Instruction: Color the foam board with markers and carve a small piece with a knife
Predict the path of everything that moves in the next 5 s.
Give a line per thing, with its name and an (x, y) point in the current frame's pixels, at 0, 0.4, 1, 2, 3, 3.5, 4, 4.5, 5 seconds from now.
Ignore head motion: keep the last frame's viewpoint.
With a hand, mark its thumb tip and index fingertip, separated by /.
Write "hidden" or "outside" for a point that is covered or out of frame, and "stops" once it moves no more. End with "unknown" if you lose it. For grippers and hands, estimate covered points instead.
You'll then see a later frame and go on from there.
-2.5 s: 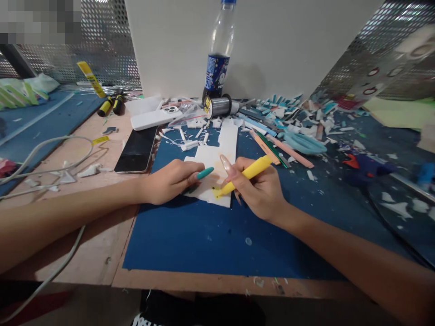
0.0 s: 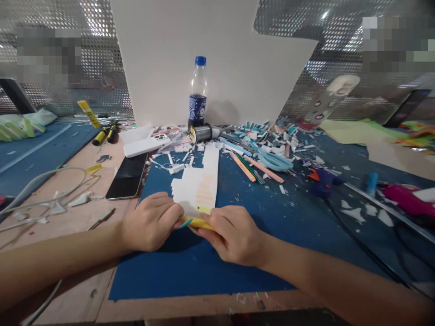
yellow highlighter marker: (198, 223) (237, 150) (253, 165) (259, 170) stops
white foam board sheet: (201, 184) (201, 192) (202, 188) (205, 201) (198, 195) stops
green utility knife: (253, 171) (253, 171) (246, 161) (264, 148) (228, 201) (213, 209) (210, 210) stops
left hand: (180, 216)/(176, 227) (189, 225)/(185, 167) (188, 217)/(185, 168) (178, 231)/(189, 168) (185, 244)/(190, 173) (191, 241)/(192, 179) (190, 242)/(193, 180) unknown
right hand: (200, 230)/(208, 234) (238, 157)/(240, 162) (249, 168)/(250, 166) (267, 154)/(260, 141) (251, 202)/(220, 195) (243, 207)/(215, 206) (242, 206)/(213, 207) stops

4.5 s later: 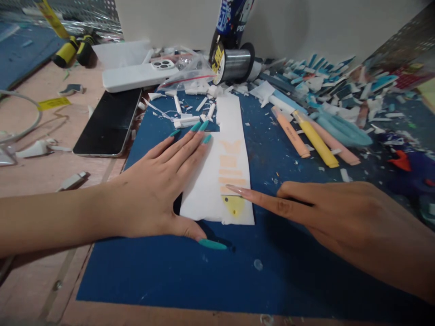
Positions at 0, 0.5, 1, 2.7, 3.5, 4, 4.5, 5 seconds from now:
white foam board sheet: (223, 169) (223, 169) (222, 170) hidden (224, 169) (225, 169) (225, 168) (235, 186)
green utility knife: (239, 197) (239, 197) (238, 197) hidden hidden hidden (276, 198) (317, 175)

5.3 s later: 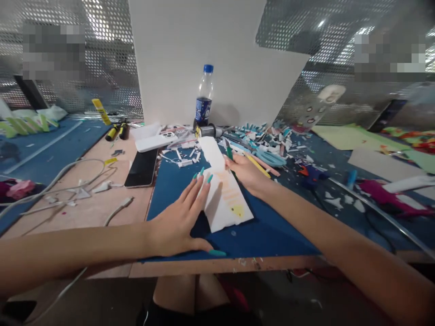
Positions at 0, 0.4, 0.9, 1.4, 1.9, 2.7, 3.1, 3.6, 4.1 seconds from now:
white foam board sheet: (223, 190) (197, 185) (193, 192) (198, 191) stops
green utility knife: (230, 155) (182, 155) (232, 158) (237, 200) (230, 197) (225, 195) (226, 196) (234, 197) hidden
left hand: (213, 250)/(211, 183) (210, 229)/(207, 182) (197, 232)/(207, 175) (201, 230)/(203, 169) (201, 229)/(202, 170) unknown
right hand: (223, 156)/(226, 166) (181, 163)/(185, 167) (235, 163)/(224, 155) (250, 198)/(229, 195) (245, 194)/(223, 191) (247, 194)/(221, 192) (247, 194)/(220, 192) (260, 194)/(233, 193) (240, 161)/(237, 177)

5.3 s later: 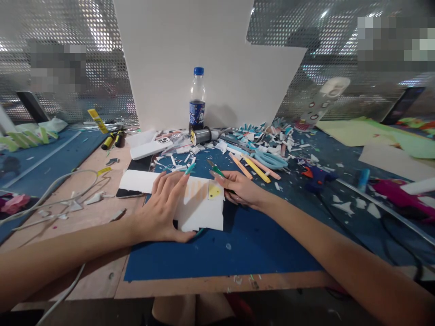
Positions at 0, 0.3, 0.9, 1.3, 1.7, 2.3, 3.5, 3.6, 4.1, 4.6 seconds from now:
white foam board sheet: (192, 197) (192, 198) (190, 195) (189, 195) (188, 195) (192, 196) (232, 174) stops
green utility knife: (219, 172) (218, 171) (222, 166) (223, 176) (225, 173) (253, 179) (222, 191) (217, 198) (231, 192) (222, 171)
small yellow-colored foam piece: (215, 191) (216, 190) (216, 181) (211, 185) (210, 181) (237, 157) (205, 200) (202, 208) (197, 201) (200, 200)
left hand: (194, 229)/(190, 173) (194, 230)/(191, 174) (195, 226)/(189, 170) (195, 226)/(189, 169) (195, 224)/(189, 168) (195, 226)/(191, 172) (200, 219)/(204, 175) (199, 219)/(205, 181) (198, 212)/(202, 183) (195, 207)/(202, 188)
right hand: (211, 177)/(217, 188) (213, 177)/(216, 187) (218, 168)/(218, 181) (209, 198)/(206, 177) (207, 189)/(209, 176) (244, 147)/(224, 161) (210, 209)/(198, 172) (208, 212)/(195, 176) (212, 207)/(206, 170) (216, 176)/(214, 180)

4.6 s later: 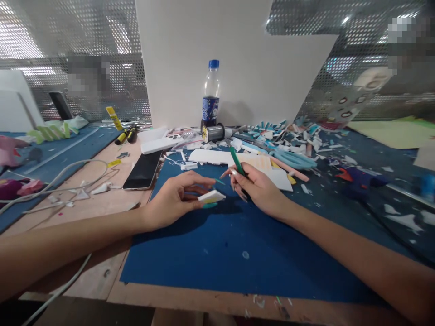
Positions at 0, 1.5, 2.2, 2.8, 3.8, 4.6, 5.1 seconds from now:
green utility knife: (238, 165) (242, 168) (243, 168) (230, 158) (223, 197) (222, 205) (222, 206)
small yellow-colored foam piece: (211, 197) (208, 212) (202, 193) (200, 188) (203, 191) (201, 194) (202, 195)
left hand: (205, 204)/(214, 183) (209, 221)/(215, 177) (198, 195)/(209, 177) (199, 195)/(207, 171) (204, 203)/(210, 179) (203, 209)/(209, 182) (203, 208)/(209, 183)
right hand: (231, 170)/(227, 176) (233, 167)/(236, 174) (235, 167)/(233, 164) (230, 170)/(227, 179) (228, 195)/(229, 204) (226, 199)/(225, 203) (226, 200)/(226, 204)

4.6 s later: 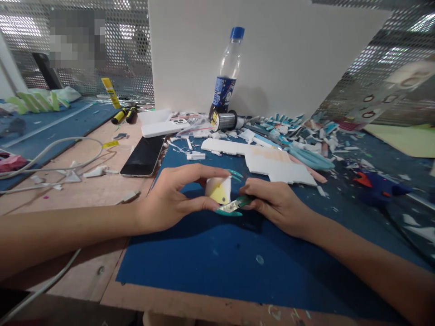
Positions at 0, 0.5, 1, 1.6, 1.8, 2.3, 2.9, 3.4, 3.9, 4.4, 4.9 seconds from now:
small yellow-colored foam piece: (219, 190) (219, 191) (219, 194) (218, 195) (218, 195) (218, 195) (219, 200) stops
left hand: (221, 207)/(229, 176) (220, 206)/(229, 178) (219, 205)/(227, 182) (217, 204)/(223, 189) (218, 204)/(224, 187) (217, 204)/(224, 188) (219, 203)/(227, 192) (219, 205)/(228, 198) (216, 205)/(231, 192) (221, 205)/(231, 197) (219, 205)/(229, 197)

